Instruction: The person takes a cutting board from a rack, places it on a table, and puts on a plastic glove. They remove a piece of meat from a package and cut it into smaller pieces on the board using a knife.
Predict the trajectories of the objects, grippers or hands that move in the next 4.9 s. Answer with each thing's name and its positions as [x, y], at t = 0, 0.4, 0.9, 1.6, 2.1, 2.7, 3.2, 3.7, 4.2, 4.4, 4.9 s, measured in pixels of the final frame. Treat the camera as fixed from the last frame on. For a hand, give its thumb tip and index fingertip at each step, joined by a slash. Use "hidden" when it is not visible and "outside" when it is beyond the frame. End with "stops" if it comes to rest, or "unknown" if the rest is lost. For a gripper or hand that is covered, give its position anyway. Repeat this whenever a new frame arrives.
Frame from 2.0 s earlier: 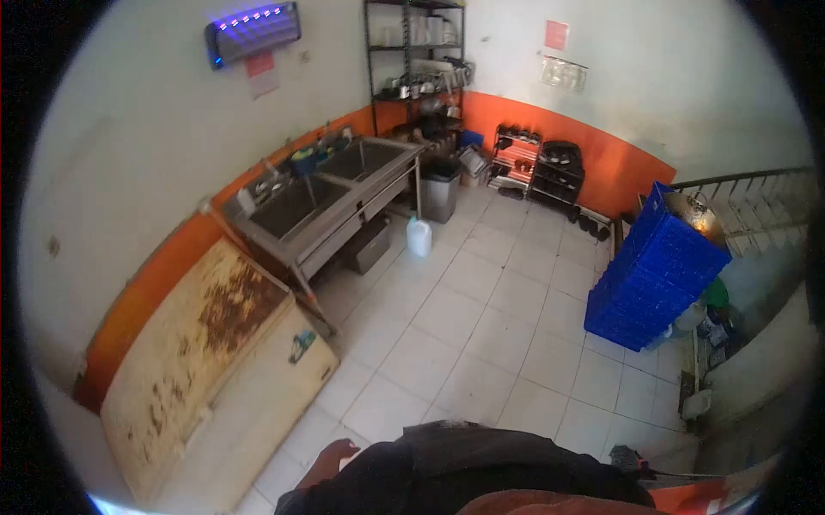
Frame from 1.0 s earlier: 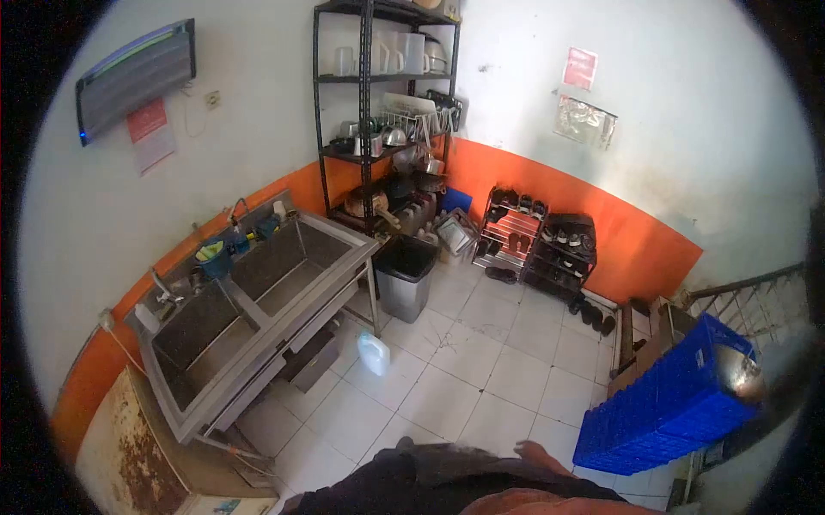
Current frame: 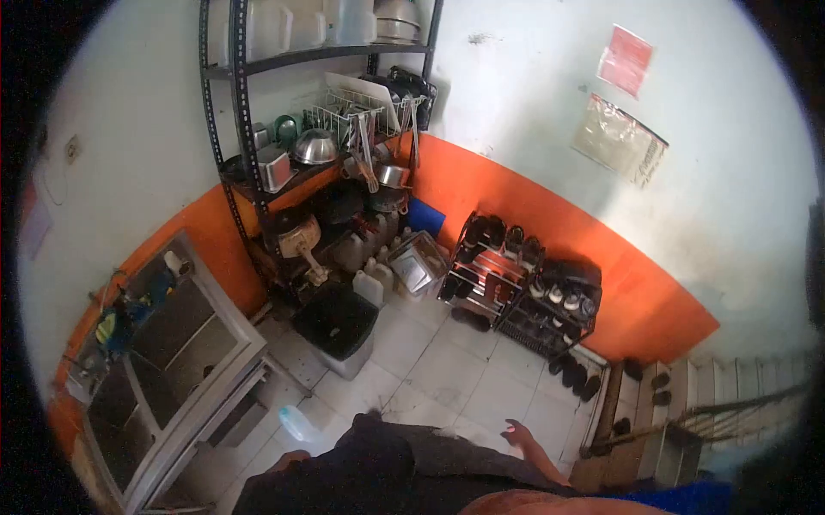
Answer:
left hand: [313, 460]/[313, 458] [343, 362]/[338, 364] [436, 231]/[437, 230] [406, 84]/[403, 81] [366, 79]/[362, 79] [389, 79]/[389, 78] [383, 81]/[390, 81] [391, 81]/[387, 81] [401, 68]/[401, 68] stops
right hand: [498, 436]/[505, 422] [495, 383]/[495, 380] [512, 319]/[512, 320] [522, 118]/[524, 111] [523, 115]/[527, 110] [520, 112]/[524, 105] stops

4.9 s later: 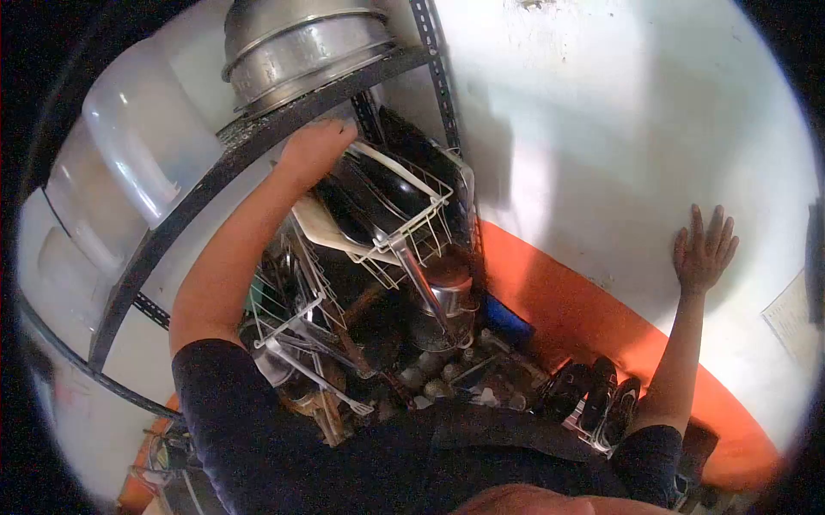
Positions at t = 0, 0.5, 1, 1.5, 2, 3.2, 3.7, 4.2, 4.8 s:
stained white cutting board: [391, 167] [354, 167] [256, 418] outside hidden hidden hidden hidden hidden
left hand: [333, 147]/[341, 136] [280, 174]/[294, 149] [115, 411]/[97, 364] outside unknown
right hand: [689, 226]/[697, 203] [690, 228]/[698, 200] [682, 238]/[694, 209] [675, 299]/[692, 270] outside unknown

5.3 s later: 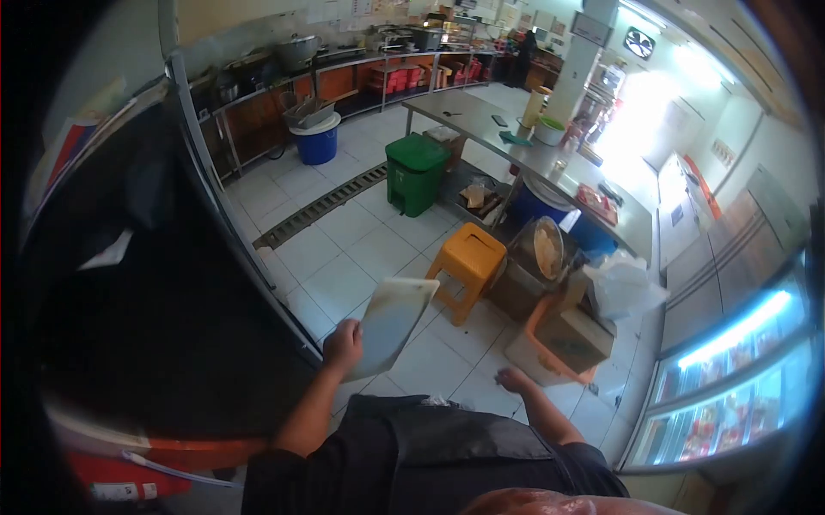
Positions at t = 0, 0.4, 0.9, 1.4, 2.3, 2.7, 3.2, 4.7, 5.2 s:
stained white cutting board: [389, 326] [378, 220] [387, 163] [426, 93] [447, 85] [479, 117] [506, 141] stops
green cloth: [513, 138] [513, 138] [513, 138] [513, 138] [484, 126] [529, 165] [544, 167] [547, 173] [547, 173]
clear plastic glove: hidden hidden hidden hidden hidden hidden hidden [532, 116] [511, 106]
left hand: [359, 331]/[356, 327] [363, 230]/[364, 226] [379, 164]/[379, 162] [407, 91]/[407, 92] [431, 82]/[430, 83] [464, 109]/[464, 111] [491, 137]/[488, 140] [523, 111]/[521, 110] [505, 105]/[504, 104]
right hand: [495, 381]/[496, 379] [482, 306]/[479, 303] [494, 266]/[495, 269] [487, 139]/[489, 140] [477, 124]/[476, 122] [522, 155]/[524, 155] [541, 155]/[544, 158] [544, 120]/[548, 120] [518, 107]/[520, 108]

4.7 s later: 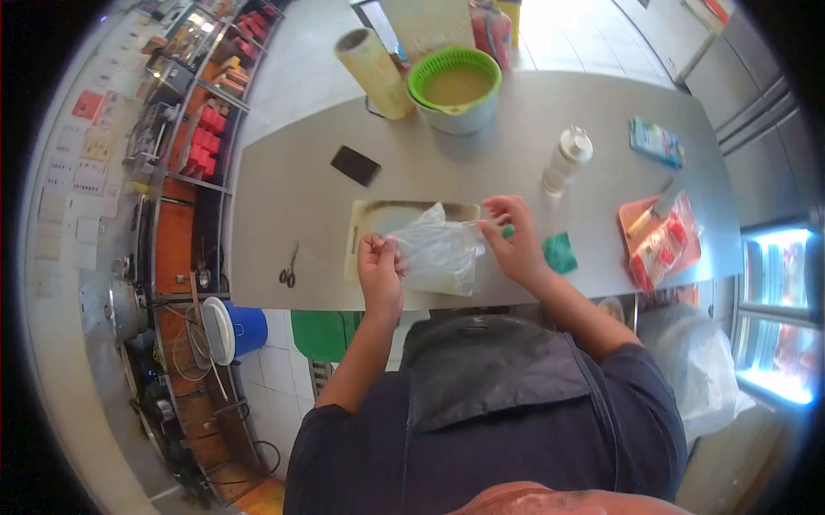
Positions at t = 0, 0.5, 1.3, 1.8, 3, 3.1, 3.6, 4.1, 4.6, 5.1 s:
clear plastic glove: [436, 245] [360, 294] [268, 327] [250, 337] [240, 337] [230, 344] [235, 347] [236, 332] [275, 315] [230, 314]
left hand: [391, 236]/[384, 242] [348, 305]/[344, 312] [258, 336]/[270, 318] [239, 345]/[256, 314] [220, 354]/[233, 321] [213, 361]/[221, 325] [211, 355]/[226, 314] [272, 325]/[243, 303] [311, 317]/[297, 293] [230, 302]/[213, 286]
right hand: [480, 223]/[487, 204] [377, 280]/[384, 271] [286, 357]/[284, 353] [271, 370]/[272, 366] [265, 327]/[267, 319] [255, 330]/[253, 317] [258, 379]/[257, 375] [248, 368]/[246, 356] [257, 364]/[249, 359] [259, 400]/[259, 393]

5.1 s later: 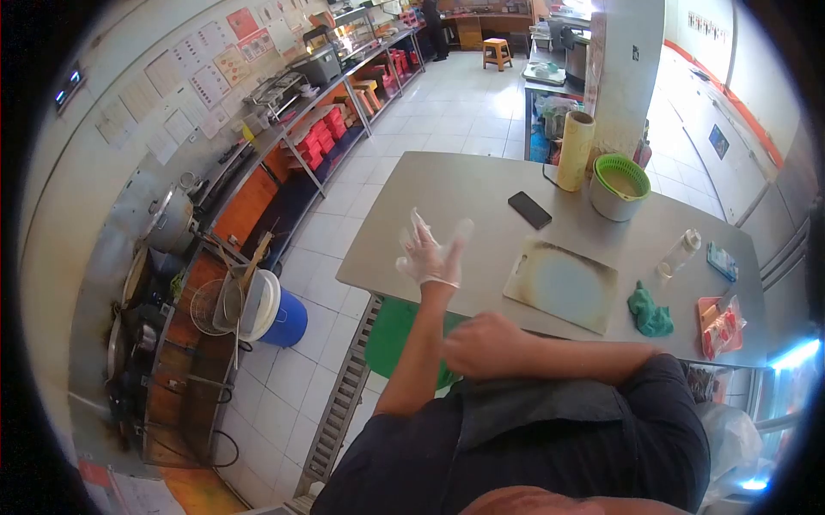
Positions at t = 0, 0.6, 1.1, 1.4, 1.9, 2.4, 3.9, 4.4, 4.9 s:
clear plastic glove: [432, 252] [432, 276] [435, 258] [451, 279] [485, 294] [553, 266] [697, 308] [702, 298] [735, 283]
wooden-handled knife: hidden hidden hidden hidden [720, 304] [720, 304] [746, 336] [746, 344] [741, 341]
red and white meat package: [722, 330] [722, 330] [722, 330] [722, 330] [722, 330] [722, 330] [722, 330] [702, 333] [745, 299]
left hand: [456, 236]/[424, 217] [388, 265]/[409, 229] [437, 232]/[433, 212] [479, 281]/[470, 253] [518, 311]/[513, 290] [570, 265]/[574, 247] [705, 323]/[704, 316] [710, 307]/[707, 306] [741, 296]/[744, 296]
right hand: [456, 344]/[463, 335] [467, 306]/[470, 299] [461, 346]/[472, 346] [468, 318]/[473, 308] [506, 299]/[505, 288] [583, 321]/[590, 320] [744, 356]/[735, 360] stops

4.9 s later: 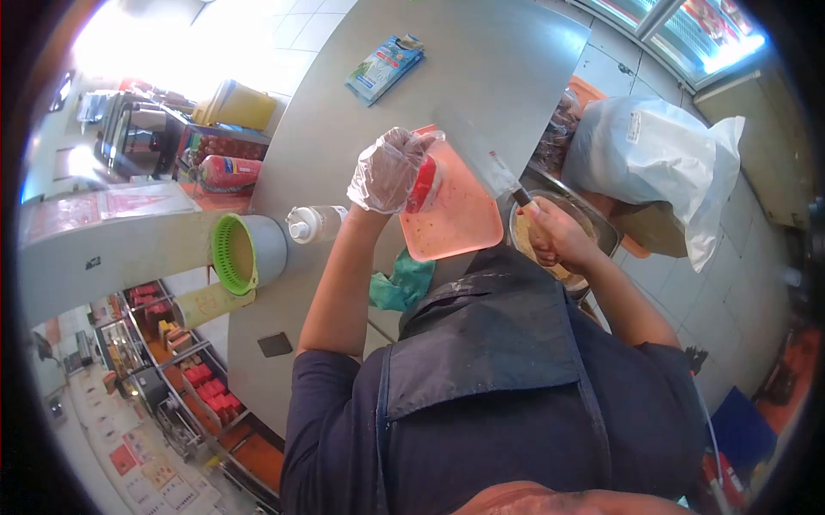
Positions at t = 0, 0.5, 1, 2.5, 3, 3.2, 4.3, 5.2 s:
clear plastic glove: [387, 171] [368, 175] [414, 176] [454, 186] [418, 156] [420, 156] [380, 232] [422, 253]
wooden-handled knife: [508, 180] [452, 200] [455, 190] [463, 196] [455, 214] [454, 206] [460, 165] [464, 166]
red and white meat package: [423, 180] [409, 196] [431, 206] hidden [457, 201] [453, 194] [419, 206] [449, 206]
left hand: [421, 154]/[426, 139] [405, 156]/[412, 145] [449, 163]/[441, 161] [472, 181]/[486, 157] [462, 127]/[450, 134] [439, 119]/[431, 135] [383, 199]/[393, 209] [434, 245]/[431, 238]
right hand: [532, 207]/[521, 217] [481, 222]/[475, 237] [478, 220]/[474, 226] [486, 235]/[487, 233] [471, 238]/[468, 241] [471, 237]/[469, 228] [496, 196]/[501, 184] [499, 196]/[504, 186]

